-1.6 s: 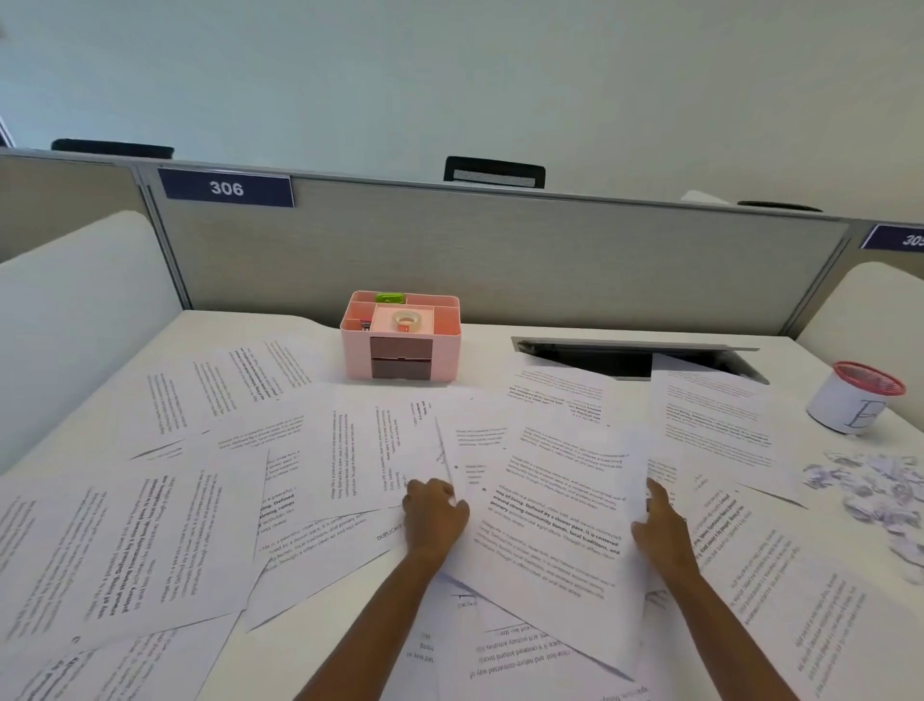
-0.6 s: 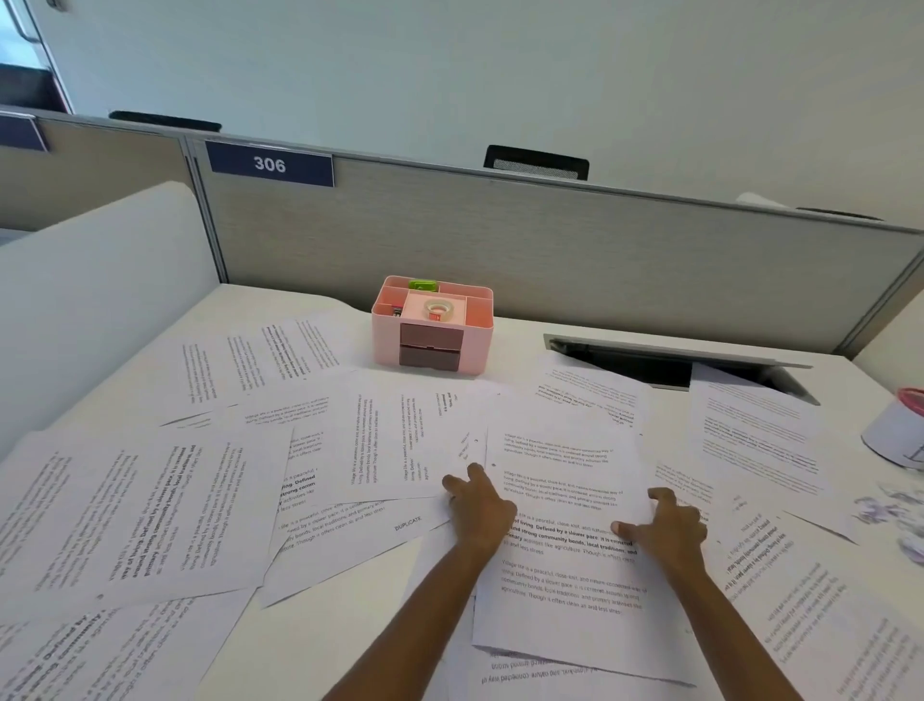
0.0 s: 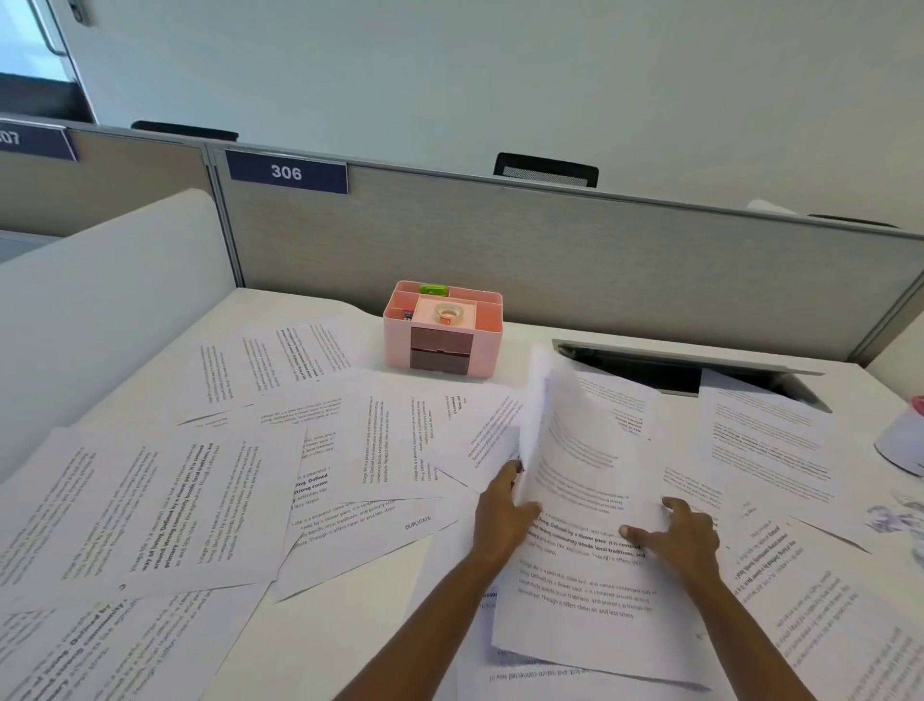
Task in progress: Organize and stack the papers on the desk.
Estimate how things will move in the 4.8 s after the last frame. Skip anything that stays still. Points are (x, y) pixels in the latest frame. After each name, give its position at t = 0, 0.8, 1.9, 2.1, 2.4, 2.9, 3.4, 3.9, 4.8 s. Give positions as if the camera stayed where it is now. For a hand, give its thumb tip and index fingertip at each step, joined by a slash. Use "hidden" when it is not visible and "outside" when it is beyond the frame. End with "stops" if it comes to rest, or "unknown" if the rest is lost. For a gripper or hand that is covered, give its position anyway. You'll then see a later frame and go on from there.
stack of printed papers: (592, 532) (515, 360) (470, 408) (461, 422) (423, 492) (392, 553) (381, 542) (341, 545) (341, 545)
printed paper sheet: (156, 506) (156, 506) (156, 506) (156, 506) (156, 506) (156, 506) (163, 506) (171, 509) (170, 492)
bunch of printed sheets: (115, 643) (115, 643) (115, 643) (115, 643) (115, 643) (115, 643) (105, 648) (166, 652) (185, 619)
left hand: (539, 504)/(525, 467) (438, 378)/(415, 346) (393, 443)/(396, 431) (382, 455)/(382, 444) (353, 482)/(349, 470) (294, 560)/(294, 541) (169, 529)/(178, 510) (109, 533)/(74, 509) (110, 526)/(88, 496)
right hand: (619, 530)/(665, 505) (576, 400)/(589, 381) (527, 458)/(548, 426) (522, 477)/(529, 452) (502, 496)/(505, 486) (480, 538)/(491, 521) (470, 552)/(493, 527) (405, 529)/(433, 491) (181, 564)/(195, 509)

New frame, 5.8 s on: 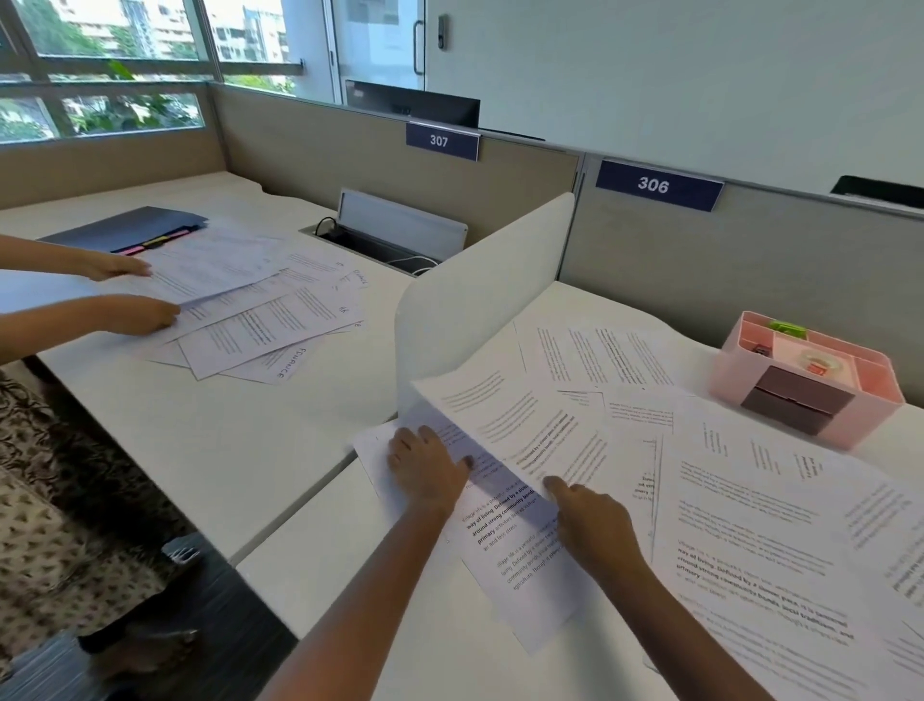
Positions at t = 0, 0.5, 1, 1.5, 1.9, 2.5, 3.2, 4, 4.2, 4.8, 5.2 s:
printed paper sheet: (534, 431) (528, 436) (527, 434) (460, 483) (460, 483) (460, 483) (460, 483) (469, 464) (468, 458) (516, 324) (649, 396)
bunch of printed sheets: (498, 528) (492, 524) (490, 522) (517, 458) (560, 403) (607, 366) (613, 408) (612, 464) (613, 459) (645, 480) (677, 509)
left hand: (471, 454)/(418, 430) (435, 445)/(387, 423) (425, 422)/(383, 404) (522, 417)/(525, 385) (520, 352)/(532, 330) (531, 320)/(540, 298) (490, 380)/(470, 373) (474, 444)/(423, 401) (463, 435)/(433, 406) (556, 337)/(590, 335) (664, 377)/(692, 392)
right hand: (557, 495)/(544, 464) (546, 507)/(538, 479) (551, 500)/(540, 475) (533, 504)/(522, 489) (609, 438)/(618, 416) (675, 387)/(713, 376) (678, 407)/(674, 399) (674, 459)/(680, 450) (676, 457)/(682, 445) (710, 478)/(710, 462) (721, 493)/(716, 474)

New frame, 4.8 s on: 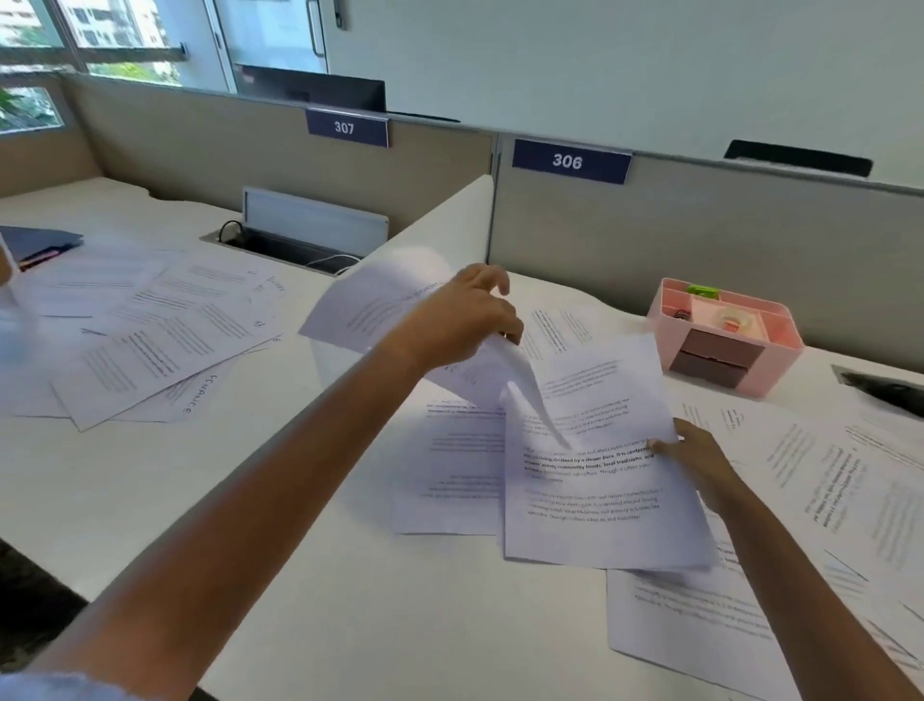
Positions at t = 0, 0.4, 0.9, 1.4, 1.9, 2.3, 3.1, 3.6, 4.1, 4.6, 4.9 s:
stack of printed papers: (693, 607) (693, 607) (693, 607) (693, 607) (693, 607) (693, 607) (847, 536) outside outside (798, 401) (735, 465)
printed paper sheet: (433, 332) (583, 389) (615, 501) (672, 488) (830, 497) (746, 520) hidden hidden hidden hidden hidden
bunch of printed sheets: (592, 463) (620, 488) (674, 597) (704, 643) (784, 610) (777, 668) hidden hidden hidden hidden hidden
printed paper sheet: (455, 455) (455, 455) (455, 455) (455, 455) (455, 455) (455, 455) (455, 455) (455, 455) (455, 455) (455, 455) (478, 443)
left hand: (487, 331)/(521, 324) (598, 359)/(626, 370) (660, 459)/(696, 456) (609, 455)/(571, 412) (564, 437)/(554, 425) (618, 466)/(598, 460) (657, 478)/(627, 440) (720, 436)/(698, 380) (657, 367)/(618, 322) (544, 444)/(512, 416) (488, 464)/(407, 431)
right hand: (651, 448)/(649, 431) (662, 461)/(655, 442) (677, 503)/(665, 488) (746, 504)/(715, 503) (917, 562)/outside (835, 570)/(834, 548) (761, 562)/(801, 551) (792, 512)/(797, 506) (775, 431)/(789, 401) (758, 457)/(762, 438) (744, 492)/(738, 473)

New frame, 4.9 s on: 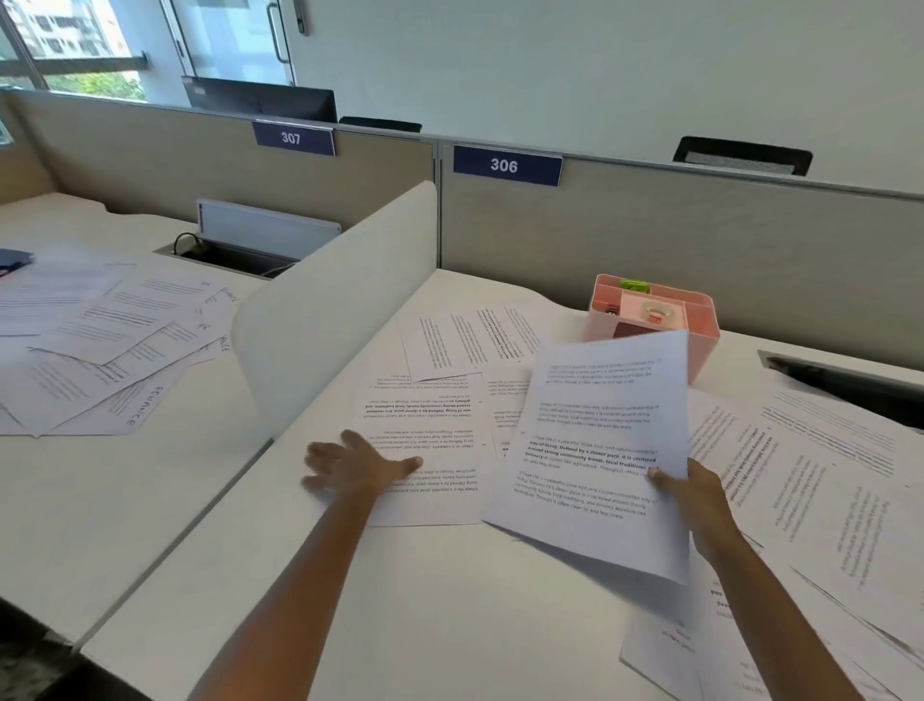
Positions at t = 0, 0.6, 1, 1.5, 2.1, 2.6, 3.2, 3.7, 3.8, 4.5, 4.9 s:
stack of printed papers: (599, 448) (577, 484) (578, 488) (607, 514) (607, 514) (569, 506) (567, 499) (591, 483) (587, 483) (561, 481) (481, 443)
printed paper sheet: (419, 441) (390, 444) (427, 345) (580, 354) (636, 443) (611, 493) (638, 496) (574, 481) (570, 481) hidden hidden
left hand: (418, 460)/(342, 433) (344, 455)/(310, 429) (389, 348)/(392, 322) (552, 342)/(592, 315) (511, 449)/(506, 419) (503, 464)/(500, 460) (504, 457)/(504, 460) (512, 457)/(495, 451) (512, 456)/(493, 449) (514, 455)/(508, 467) (426, 397)/(427, 421)
right hand: (651, 473)/(649, 456) (632, 508)/(654, 491) (629, 512)/(669, 465) (606, 402)/(621, 356) (700, 449)/(703, 437) (661, 498)/(679, 488) (717, 515)/(737, 501) (637, 495)/(664, 495) (634, 497)/(665, 498) (610, 448)/(602, 419) (533, 408)/(531, 391)

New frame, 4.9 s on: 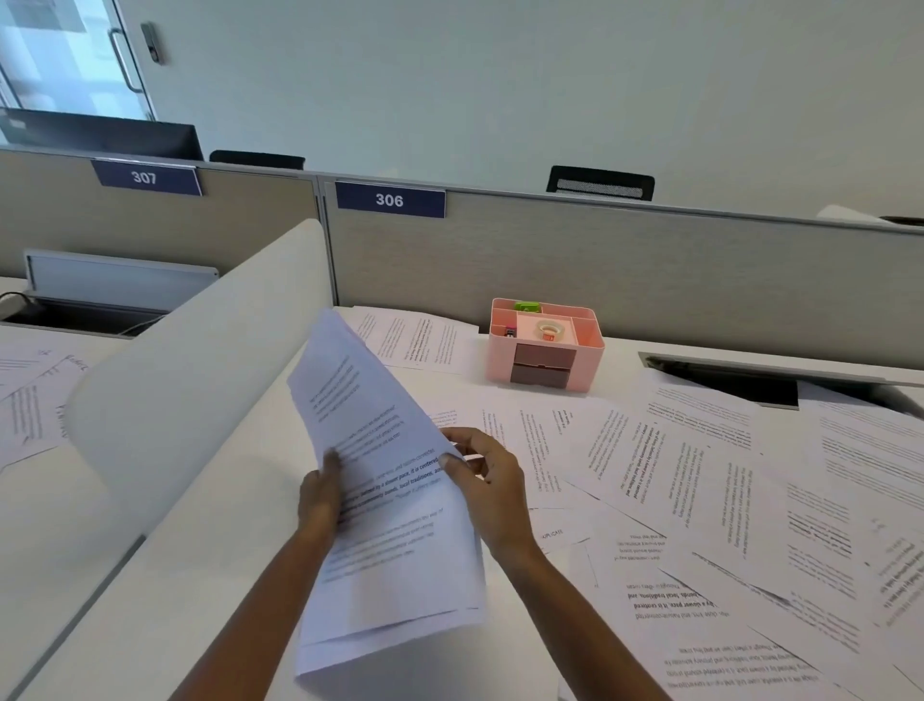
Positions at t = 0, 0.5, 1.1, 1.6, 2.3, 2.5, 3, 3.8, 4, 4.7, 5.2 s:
stack of printed papers: (390, 499) (310, 488) (294, 486) stops
printed paper sheet: (407, 338) (407, 338) (407, 338) (407, 338) (392, 352) (390, 348) (373, 351) (462, 449) (480, 464) (502, 463) (498, 475)
printed paper sheet: (416, 439) (416, 439) (416, 439) (416, 439) (416, 439) (416, 439) (416, 439) (416, 439) (416, 439) (416, 439) (421, 460)
left hand: (331, 451)/(337, 475) (250, 442)/(233, 432) (374, 406)/(359, 391) (388, 407)/(376, 385) (387, 404)/(375, 384) (387, 404)/(375, 382) (388, 399)/(378, 384) (441, 464)/(434, 434) (459, 478)/(457, 446) (458, 473)/(447, 463) (444, 482)/(427, 484)
right hand: (441, 451)/(436, 433) (378, 483)/(383, 462) (416, 422)/(415, 406) (437, 367)/(445, 354) (447, 376)/(438, 355) (453, 369)/(437, 350) (443, 384)/(429, 354) (485, 484)/(490, 462) (534, 497)/(540, 473) (542, 501)/(562, 480) (548, 522)/(558, 482)

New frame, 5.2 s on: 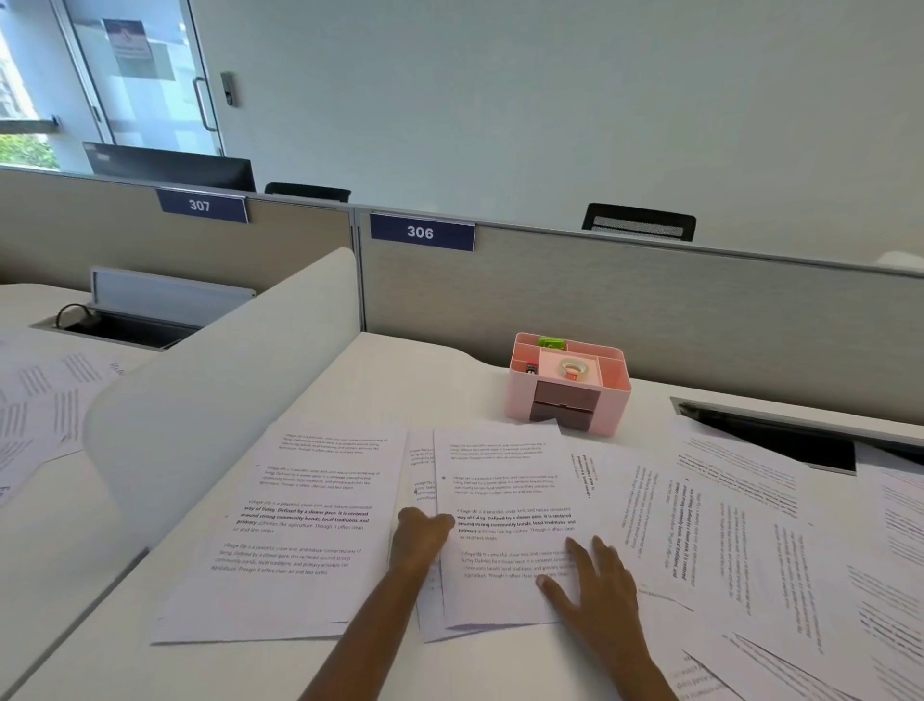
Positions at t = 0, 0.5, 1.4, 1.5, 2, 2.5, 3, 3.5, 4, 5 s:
printed paper sheet: (508, 520) (522, 519) (500, 384) (517, 411) (649, 551) (659, 569) (657, 568) (670, 573) (669, 573) (611, 580)
printed paper sheet: (424, 499) (450, 467) (468, 278) (465, 292) (546, 507) (557, 522) (550, 513) (563, 521) (563, 522) (492, 516)
printed paper sheet: (585, 477) (585, 477) (585, 477) (585, 477) (522, 493) (512, 485) (512, 486) (519, 488) (517, 484) (496, 444)
left hand: (449, 523)/(432, 523) (467, 497)/(443, 478) (424, 359)/(414, 347) (438, 386)/(430, 376) (524, 523)/(509, 498) (446, 515)/(431, 476) (504, 525)/(458, 479) (480, 529)/(452, 467) (486, 503)/(422, 467) (421, 480)/(423, 459)
right hand: (554, 581)/(573, 534) (541, 572)/(570, 533) (584, 469)/(575, 466) (585, 476)/(574, 472) (711, 576)/(706, 567) (728, 595)/(727, 591) (730, 592)/(730, 580) (743, 592)/(745, 581) (740, 591)/(752, 579) (674, 580)/(689, 556)

